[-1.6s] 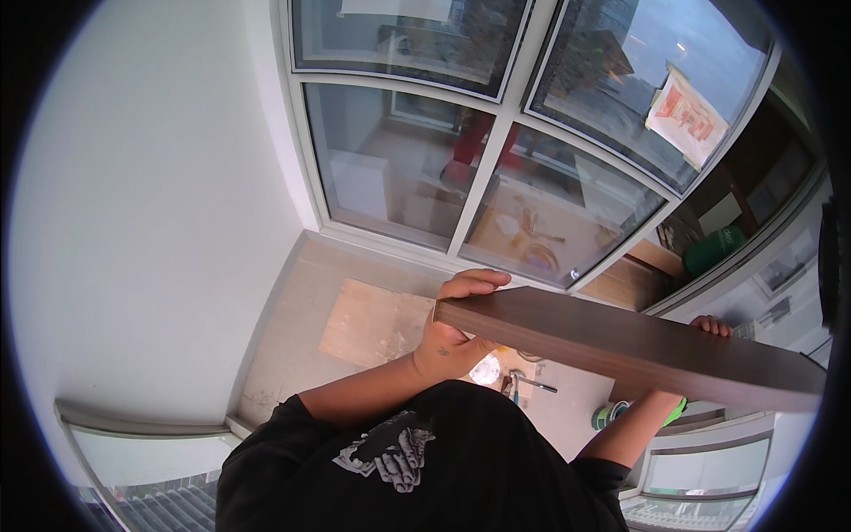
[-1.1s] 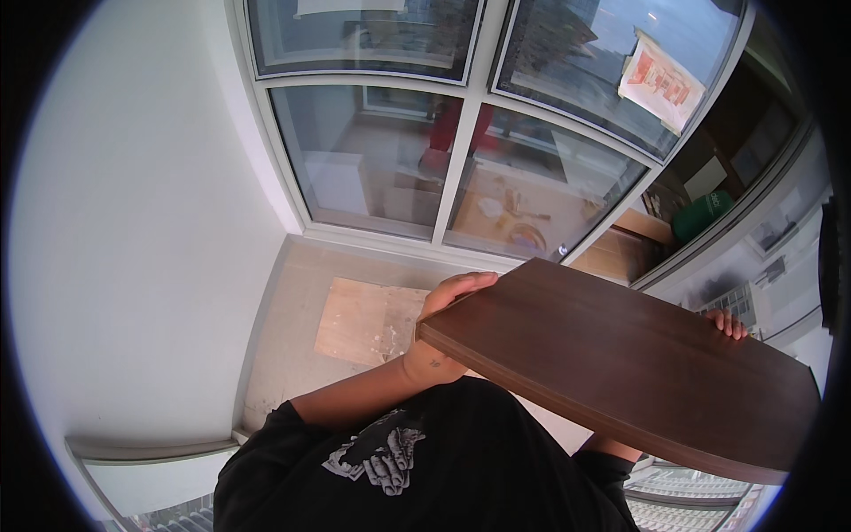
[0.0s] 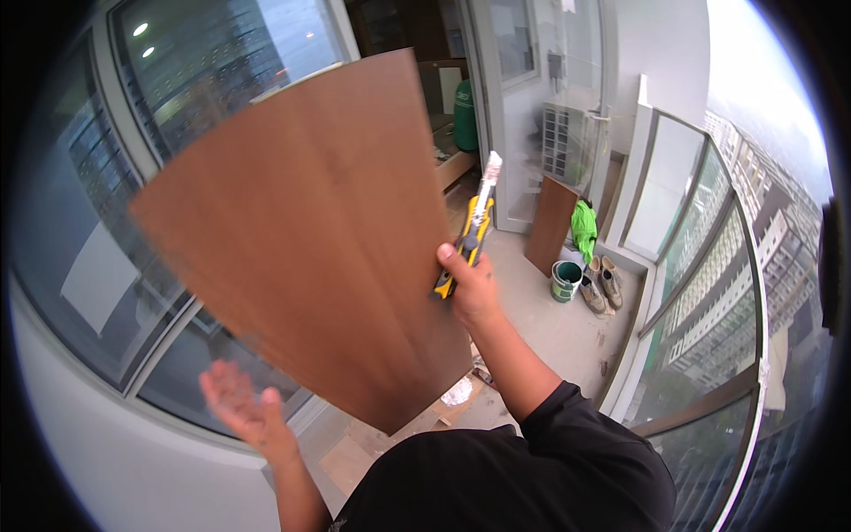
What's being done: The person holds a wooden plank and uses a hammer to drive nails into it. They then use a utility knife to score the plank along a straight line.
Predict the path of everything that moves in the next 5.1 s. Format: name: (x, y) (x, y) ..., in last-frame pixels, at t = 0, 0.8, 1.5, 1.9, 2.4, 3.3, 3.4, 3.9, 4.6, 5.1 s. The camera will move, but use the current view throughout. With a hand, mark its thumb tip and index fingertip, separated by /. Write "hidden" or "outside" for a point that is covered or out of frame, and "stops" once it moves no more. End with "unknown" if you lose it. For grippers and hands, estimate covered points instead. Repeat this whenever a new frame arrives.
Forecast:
brown wooden plank: (326, 239) (407, 355) (316, 395) (298, 404) (308, 400) (331, 390) (329, 388) (326, 393) (323, 405) (327, 409)
yellow and black utility knife: (472, 229) (445, 311) (544, 421) (523, 427) (511, 480) (437, 452) (425, 445) (408, 425) stops
left hand: (267, 397)/(205, 377) (319, 343)/(299, 324) (285, 393)/(266, 396) (279, 398)/(263, 400) (294, 389)/(278, 387) (297, 384)/(290, 377) (294, 382)/(291, 372) (282, 379)/(278, 369) (261, 383)/(259, 369) (265, 386)/(261, 375)
right hand: (443, 245)/(442, 244) (442, 336)/(436, 326) (547, 435)/(551, 435) (520, 441)/(528, 439) (508, 482)/(516, 498) (435, 458)/(441, 464) (423, 449)/(430, 454) (409, 426)/(413, 436) stops

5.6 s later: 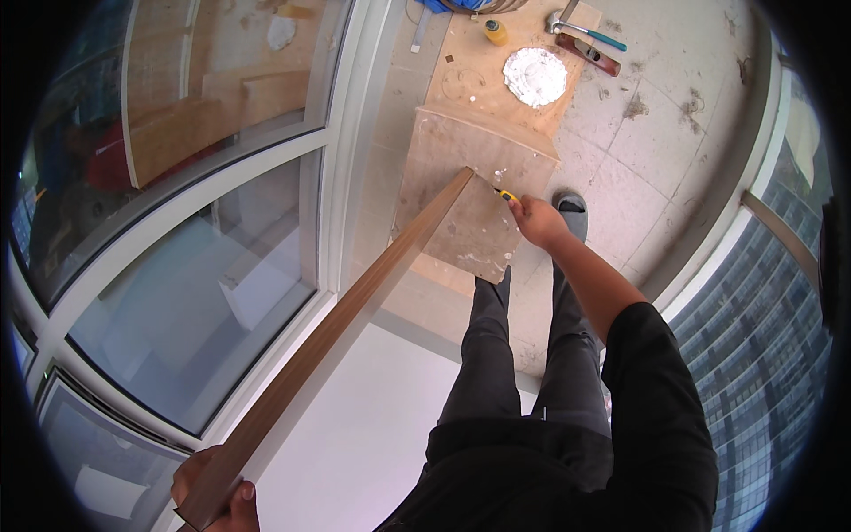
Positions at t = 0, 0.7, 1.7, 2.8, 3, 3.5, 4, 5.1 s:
yellow and black utility knife: (509, 198) (493, 186) (495, 191) (497, 188) (492, 184) (511, 196) (506, 195) (520, 163)
left hand: (232, 483)/(207, 457) (240, 489)/(212, 456) (249, 480)/(240, 469) (254, 486)/(235, 464) (250, 491)/(225, 463) (258, 490)/(237, 468) (252, 487)/(231, 463) (254, 482)/(237, 458)
right hand: (512, 202)/(525, 212) (493, 189)/(507, 201) (497, 193)/(511, 208) (497, 191)/(512, 204) (493, 188)/(508, 201) (512, 199)/(526, 212) (506, 198)/(519, 212) (520, 168)/(534, 180)

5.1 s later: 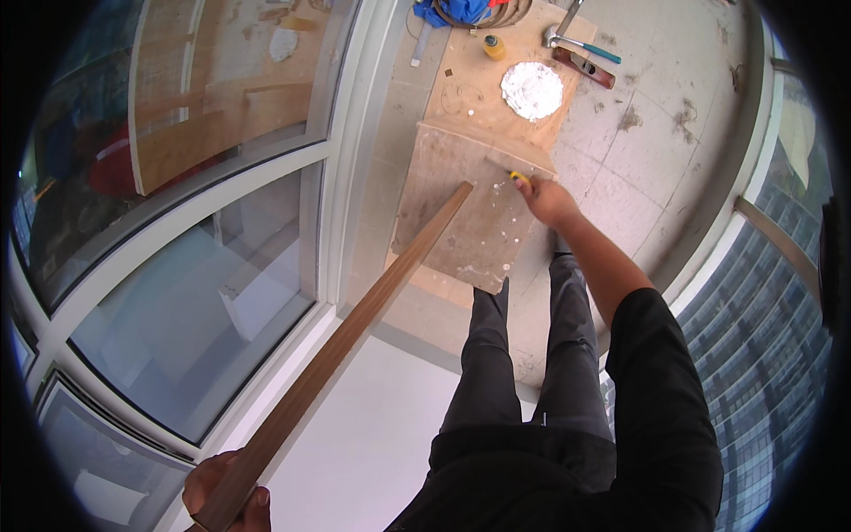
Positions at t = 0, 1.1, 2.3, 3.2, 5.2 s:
brown wooden plank: (343, 343) (285, 444) (370, 466) (368, 438) (354, 424)
yellow and black utility knife: (519, 177) (641, 303) (690, 297) (644, 368) (667, 322)
left hand: (263, 490)/(245, 467) (257, 454)/(214, 423) (291, 475)/(268, 457) (306, 462)/(277, 444) (306, 447)/(274, 424)
right hand: (518, 182)/(532, 193) (643, 309)/(646, 320) (693, 298)/(680, 313) (625, 393)/(631, 378) (646, 348)/(658, 323)

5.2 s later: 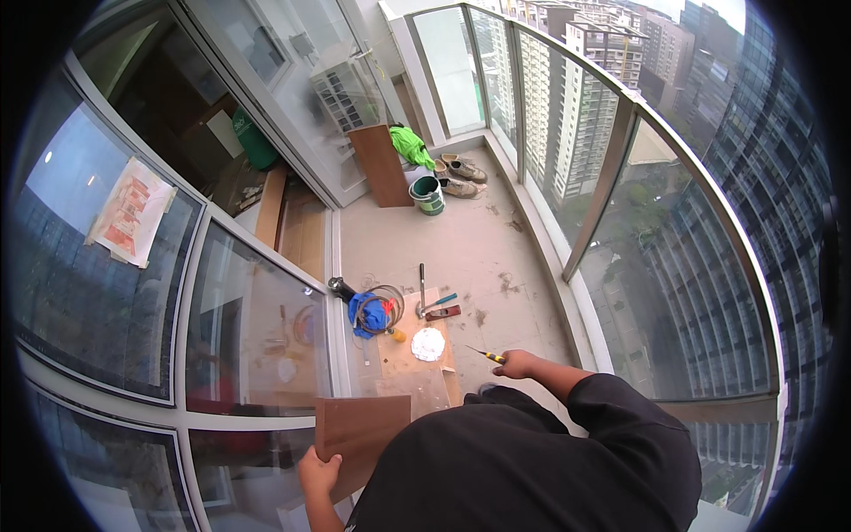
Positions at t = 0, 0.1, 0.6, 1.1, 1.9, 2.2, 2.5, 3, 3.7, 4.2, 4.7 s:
brown wooden plank: (358, 436) (356, 440) (336, 440) (335, 425) (349, 422) (349, 422) (344, 420) (343, 423) (352, 428) (353, 428) (350, 415)
yellow and black utility knife: (495, 358) (505, 360) (569, 380) (557, 373) (558, 386) (558, 386) (553, 381) (543, 376) (544, 380) (521, 383) (443, 392)
left hand: (338, 459)/(324, 449) (334, 461)/(322, 451) (286, 455)/(299, 445) (301, 441)/(314, 435) (318, 444)/(330, 440) (315, 439)/(330, 432) (300, 438)/(316, 411) (322, 435)/(303, 420) (329, 448)/(318, 439) (329, 451)/(315, 442) (328, 439)/(314, 432)
right hand: (492, 373)/(503, 365) (504, 375)/(515, 366) (564, 391)/(574, 392) (548, 385)/(558, 386) (552, 398)/(562, 399) (551, 397)/(562, 398) (546, 395)/(558, 394) (536, 388)/(549, 388) (539, 393)/(550, 392) (517, 388)/(532, 386) (445, 392)/(454, 394)

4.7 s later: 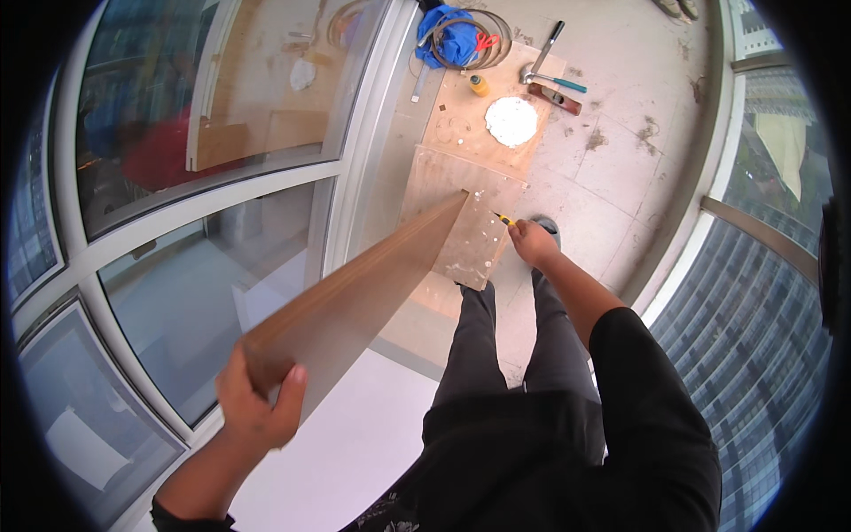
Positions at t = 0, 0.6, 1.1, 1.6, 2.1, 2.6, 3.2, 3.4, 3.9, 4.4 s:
brown wooden plank: (352, 299) (370, 294) (365, 293) (372, 293) (374, 285) stops
yellow and black utility knife: (508, 222) (488, 207) (486, 208) (484, 207) (486, 210) (493, 215) (487, 208) (499, 215) (485, 207) (497, 209)
left hand: (296, 370)/(271, 333) (290, 416)/(268, 383) (279, 414)/(265, 382) (284, 420)/(267, 390) (295, 398)/(282, 405) (297, 395)/(285, 400) (292, 399)/(282, 401) (301, 399)/(289, 383) (301, 409)/(287, 382) (299, 395)/(291, 399)
right hand: (511, 227)/(518, 233) (492, 211)/(499, 214) (491, 213)/(497, 217) (488, 211)/(495, 217) (492, 216)/(499, 220) (496, 219)/(505, 226) (491, 213)/(501, 218) (501, 219)/(510, 224) (488, 211)/(499, 218) (500, 214)/(509, 221)

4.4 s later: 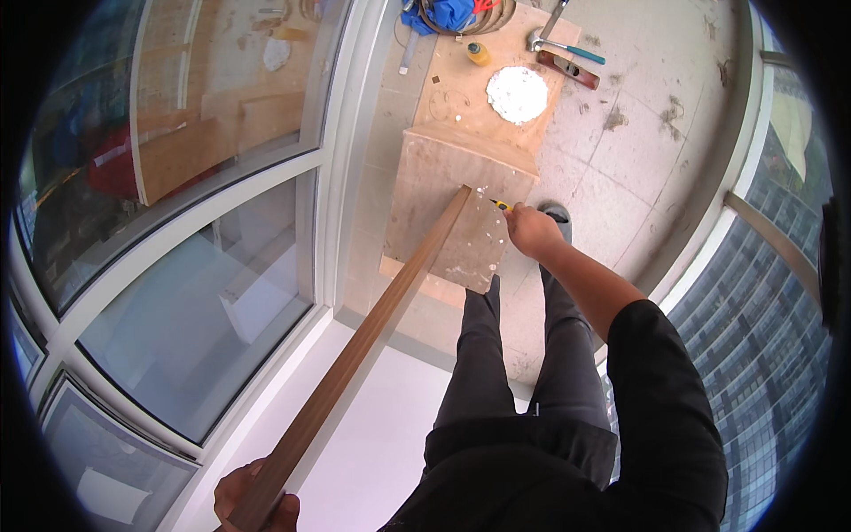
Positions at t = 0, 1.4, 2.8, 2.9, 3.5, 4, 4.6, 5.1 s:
brown wooden plank: (358, 350) (360, 348) (285, 353) (296, 343) (422, 243) (437, 224) (444, 219) (444, 219)
yellow and black utility knife: (504, 206) (533, 172) (494, 210) (499, 189) (549, 119) (531, 112) (617, 203) (658, 395)
left hand: (288, 491)/(282, 490) (287, 493)/(277, 480) (201, 445)/(186, 411) (216, 430)/(208, 400) (351, 290)/(355, 280) (369, 270)/(383, 270) (402, 315)/(393, 320) (404, 357)/(411, 357)
right hand: (508, 213)/(518, 220) (512, 195)/(542, 185) (483, 218)/(474, 190) (489, 199)/(480, 175) (546, 138)/(551, 136) (528, 129)/(536, 124) (612, 222)/(621, 214) (658, 387)/(655, 390)

